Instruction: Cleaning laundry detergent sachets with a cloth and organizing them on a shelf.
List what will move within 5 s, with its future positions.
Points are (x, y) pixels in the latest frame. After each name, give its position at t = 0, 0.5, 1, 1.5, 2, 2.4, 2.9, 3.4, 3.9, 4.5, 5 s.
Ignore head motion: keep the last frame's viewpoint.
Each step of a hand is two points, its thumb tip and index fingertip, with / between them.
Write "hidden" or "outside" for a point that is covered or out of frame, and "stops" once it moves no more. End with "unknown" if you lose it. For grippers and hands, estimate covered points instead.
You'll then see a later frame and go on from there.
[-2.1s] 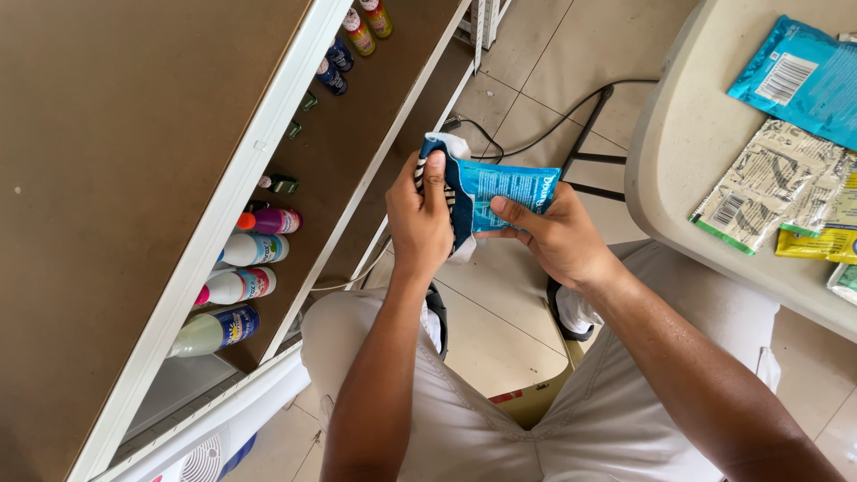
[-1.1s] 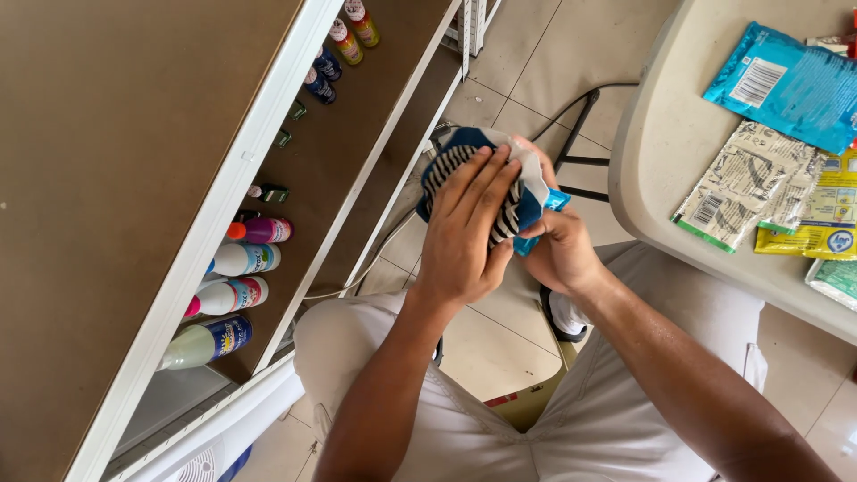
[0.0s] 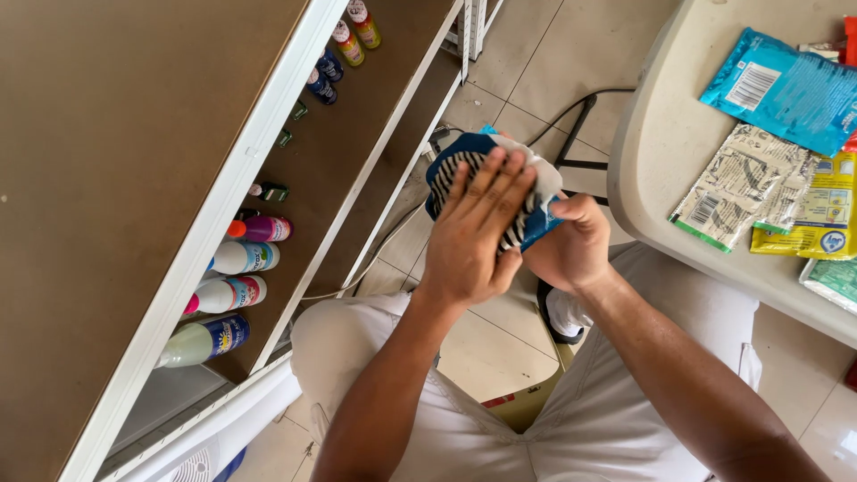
blue Downy sachet: (516, 185) (522, 184) (517, 181) hidden hidden hidden (508, 177) (514, 174) (521, 171) (525, 164) (510, 176)
left hand: (517, 243)/(523, 165) (519, 252)/(541, 183) (518, 259)/(553, 201) (517, 247)/(543, 190) (524, 242)/(552, 183) (522, 248)/(553, 189) (513, 240)/(544, 186) (522, 246)/(554, 190) (513, 255)/(547, 219) (507, 256)/(533, 228) (520, 257)/(553, 208)
right hand: (554, 209)/(505, 167) (615, 161)/(490, 144) (620, 162)/(497, 137) (601, 158)/(485, 148) (587, 158)/(485, 155) (591, 155)/(484, 155) (606, 149)/(490, 141) (594, 156)/(492, 142) (626, 144)/(515, 117) (631, 151)/(533, 113) (610, 162)/(509, 126)

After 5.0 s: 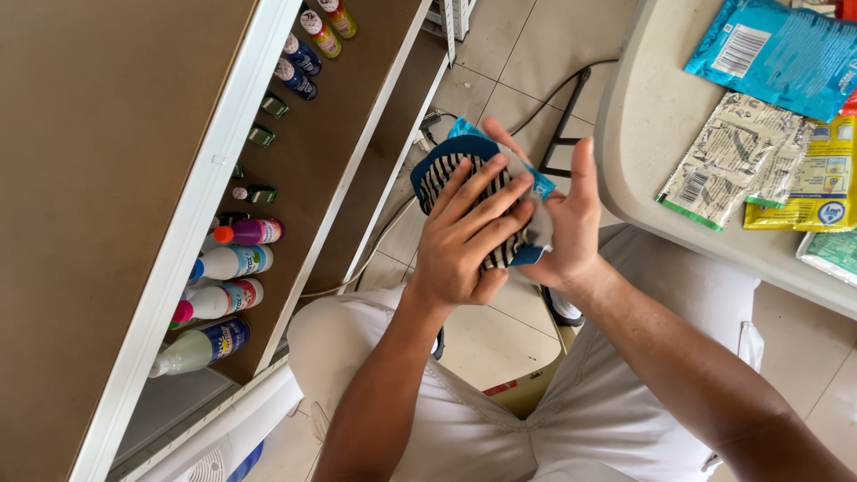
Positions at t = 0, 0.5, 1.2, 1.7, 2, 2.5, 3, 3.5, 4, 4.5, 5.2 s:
blue Downy sachet: (494, 170) (499, 163) (515, 155) (506, 159) (509, 181) (501, 204) (504, 194) (499, 202) (495, 179) (499, 199) (503, 170)
blue and white striped cloth: (479, 199) (480, 205) (486, 212) (477, 192) (466, 178) (447, 172) (454, 177) (448, 176) (449, 178) (438, 171) (464, 186)
left hand: (507, 254)/(540, 201) (507, 256)/(543, 205) (504, 283)/(536, 221) (506, 240)/(522, 167) (500, 226)/(502, 150) (496, 215)/(487, 137) (509, 220)/(495, 143) (498, 218)/(486, 141) (493, 224)/(497, 154) (486, 215)/(488, 144) (503, 242)/(526, 174)
right hand: (596, 151)/(491, 117) (604, 151)/(489, 123) (603, 132)/(508, 137) (563, 179)/(516, 158) (560, 176)/(507, 155) (530, 192)/(497, 191) (541, 183)/(506, 184) (536, 198)/(489, 190) (552, 181)/(486, 165) (550, 195)/(495, 189) (586, 146)/(482, 139)

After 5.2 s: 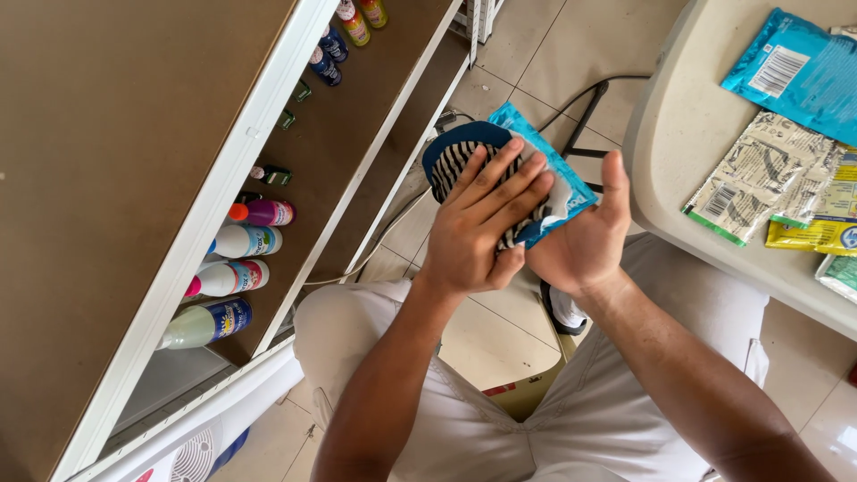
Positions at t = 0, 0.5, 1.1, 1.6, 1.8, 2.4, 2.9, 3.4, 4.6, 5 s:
blue Downy sachet: (534, 170) (517, 178) (519, 179) (540, 167) (542, 158) (518, 150) (504, 218) (518, 179) (545, 157) (528, 198)
blue and white striped cloth: (493, 183) (497, 186) (504, 194) (493, 189) (511, 202) (528, 199) (460, 166) (493, 180) (515, 195) (483, 176)
left hand: (528, 242)/(557, 176) (531, 248)/(561, 179) (531, 256)/(572, 208) (521, 250)/(556, 203) (534, 263)/(573, 211) (555, 252)/(582, 181) (493, 183)/(494, 122) (557, 216)/(538, 143) (551, 254)/(562, 171) (530, 230)/(523, 147)
right hand: (622, 153)/(515, 138) (623, 161)/(512, 150) (626, 159)/(515, 149) (653, 149)/(512, 136) (662, 144)/(528, 133) (615, 160)/(525, 149) (546, 197)/(498, 209) (573, 184)/(536, 184) (608, 175)/(560, 159) (565, 175)/(508, 164)

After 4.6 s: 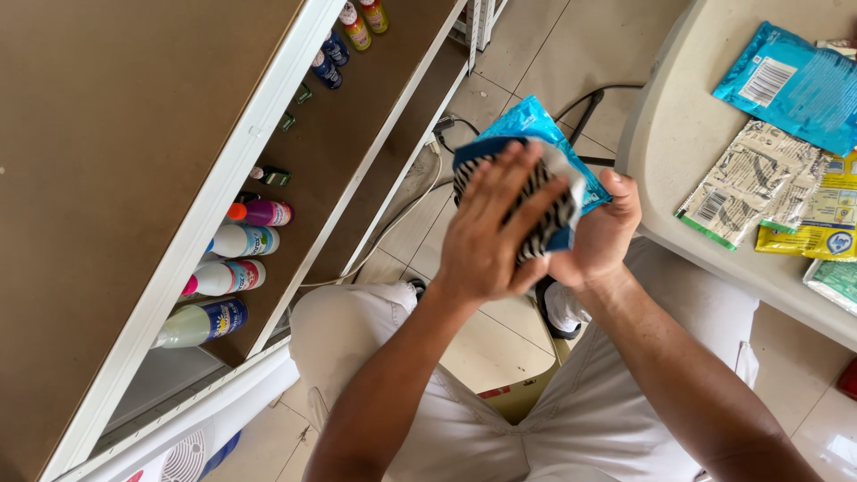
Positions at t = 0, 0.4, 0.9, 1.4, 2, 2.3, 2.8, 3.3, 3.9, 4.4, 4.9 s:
blue Downy sachet: (546, 158) (530, 199) (521, 212) (530, 175) (516, 176) (525, 173) (538, 166) (547, 157) (502, 227) (497, 237) (499, 202)
blue and white striped cloth: (517, 195) (485, 176) (475, 168) (504, 208) (502, 199) (509, 213) (498, 200) (500, 202) (460, 153) (460, 156) (431, 157)
left hand: (551, 253)/(563, 172) (531, 230)/(525, 148) (510, 210)/(519, 147) (524, 269)/(552, 231) (525, 264)/(561, 198) (526, 277)/(567, 225) (524, 267)/(554, 217) (534, 260)/(556, 212) (496, 178)/(475, 117) (501, 173)/(480, 117) (443, 148)/(447, 166)
right hand: (608, 177)/(561, 161) (566, 175)/(510, 165) (576, 170)/(495, 176) (635, 156)/(504, 141) (615, 175)/(500, 156) (630, 174)/(504, 155) (644, 156)/(507, 140) (656, 153)/(541, 138) (570, 213)/(490, 176) (514, 223)/(467, 194) (542, 184)/(505, 195)

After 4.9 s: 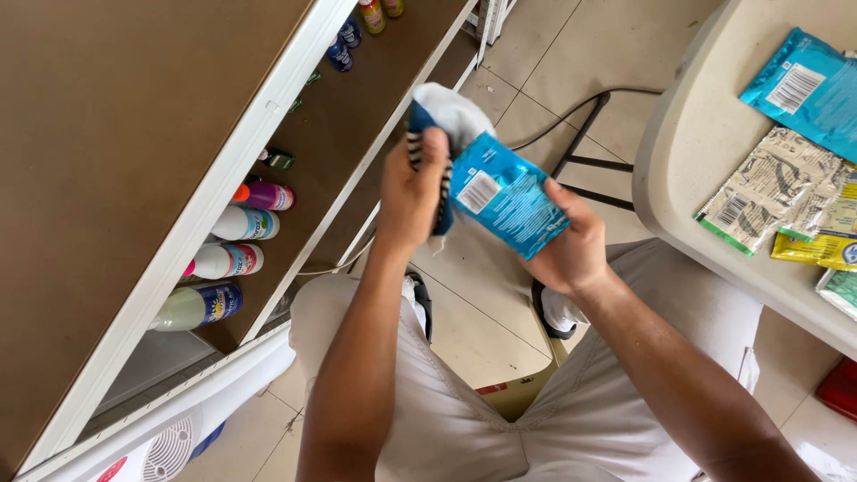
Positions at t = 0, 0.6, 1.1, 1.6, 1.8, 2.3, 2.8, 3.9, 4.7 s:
blue Downy sachet: (508, 195) (511, 167) (538, 169) (548, 167) (546, 168) (547, 209) (546, 174) (551, 167) (551, 170)
blue and white striped cloth: (441, 147) (508, 211) (460, 163) (515, 172) (518, 172) (511, 176) (524, 185) (517, 192) (515, 195)
left hand: (454, 138)/(456, 158) (525, 201)/(530, 201) (481, 174)/(466, 123) (545, 206)/(532, 139) (545, 208)/(525, 138) (551, 219)/(546, 145) (552, 244)/(566, 168) (529, 268)/(570, 202) (530, 269)/(573, 210)
right hand: (552, 179)/(515, 189) (564, 153)/(515, 152) (571, 171)/(543, 149) (576, 185)/(562, 167) (573, 188)/(556, 180) (571, 192)/(542, 171) (583, 183)/(547, 179) (649, 145)/(529, 129) (652, 153)/(525, 129)

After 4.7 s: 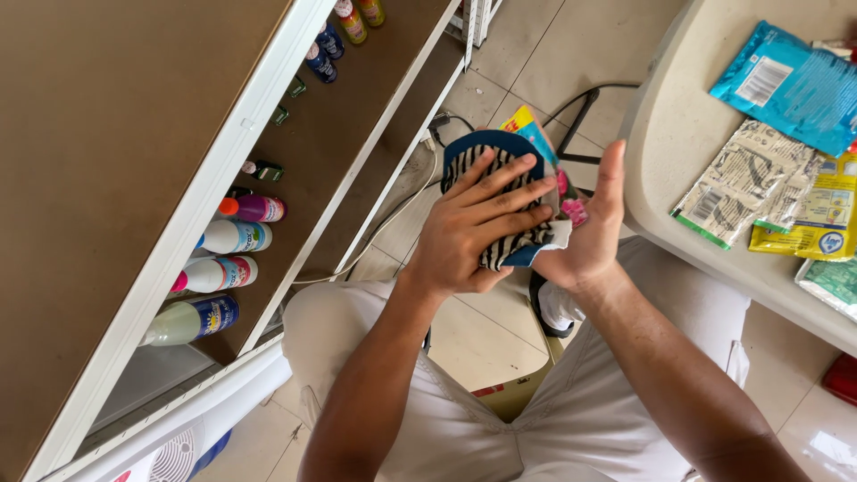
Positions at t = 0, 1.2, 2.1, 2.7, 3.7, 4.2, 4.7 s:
blue Downy sachet: (537, 171) (544, 162) (482, 245) (538, 147) (526, 158) (516, 166) hidden
blue and white striped cloth: (501, 198) (507, 213) (444, 150) (538, 205) (507, 197) (514, 192) (493, 189)
left hand: (517, 272)/(560, 211) (512, 291)/(544, 237) (459, 161)/(448, 111) (580, 258)/(581, 175) (560, 232)/(528, 153) (548, 251)/(568, 175) (552, 250)/(555, 167)
right hand: (636, 152)/(510, 132) (651, 140)/(515, 118) (510, 247)/(461, 189) (623, 138)/(526, 116) (577, 168)/(525, 149) (605, 147)/(503, 133) (574, 166)/(481, 152)

